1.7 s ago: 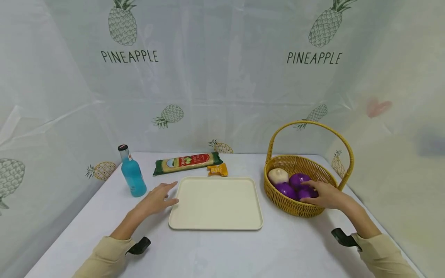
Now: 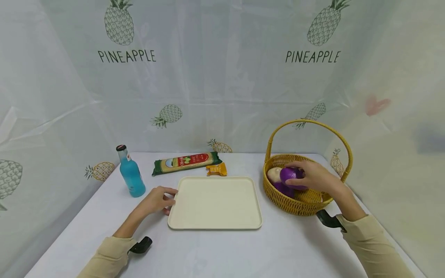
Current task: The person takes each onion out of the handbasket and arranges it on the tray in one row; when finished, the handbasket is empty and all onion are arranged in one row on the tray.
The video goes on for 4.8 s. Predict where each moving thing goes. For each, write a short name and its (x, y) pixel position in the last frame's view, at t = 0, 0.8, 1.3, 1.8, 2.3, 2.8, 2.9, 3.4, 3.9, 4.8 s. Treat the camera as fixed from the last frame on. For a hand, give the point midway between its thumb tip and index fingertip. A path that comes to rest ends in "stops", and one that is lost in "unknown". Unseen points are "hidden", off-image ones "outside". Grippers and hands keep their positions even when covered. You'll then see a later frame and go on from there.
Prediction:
purple onion: (290, 175) (228, 178) (204, 181) (190, 181) stops
right hand: (289, 176) (223, 179) (198, 181) (184, 182) (180, 180) (202, 173) (212, 174) (268, 177) (285, 188) (285, 192)

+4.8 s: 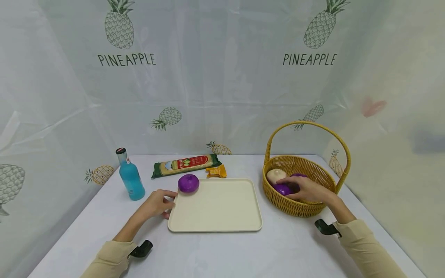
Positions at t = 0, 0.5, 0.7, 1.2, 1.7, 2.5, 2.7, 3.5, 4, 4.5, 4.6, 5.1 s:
purple onion: (284, 189) (280, 180) (274, 177) (238, 177) (212, 180) (207, 182) stops
right hand: (285, 193) (283, 181) (275, 178) (237, 179) (209, 183) (204, 184) (204, 183) (265, 172) (294, 178) (299, 184) stops

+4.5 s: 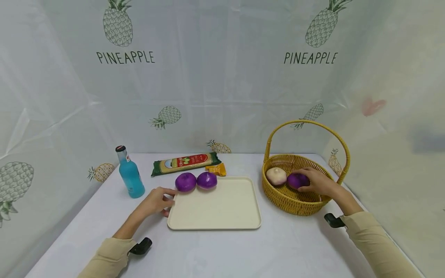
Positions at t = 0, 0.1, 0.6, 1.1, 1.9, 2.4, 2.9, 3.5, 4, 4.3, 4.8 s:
purple onion: (298, 181) (297, 181) (298, 181) (296, 170) (248, 169) (229, 178) (227, 180) stops
right hand: (299, 183) (299, 183) (300, 182) (299, 172) (249, 171) (228, 180) (226, 183) (229, 180) (262, 171) (276, 167) (280, 171)

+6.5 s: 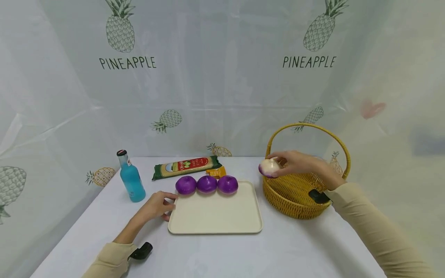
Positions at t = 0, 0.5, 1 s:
white onion: (269, 168) (250, 176) (247, 180)
right hand: (272, 168) (251, 176) (247, 181)

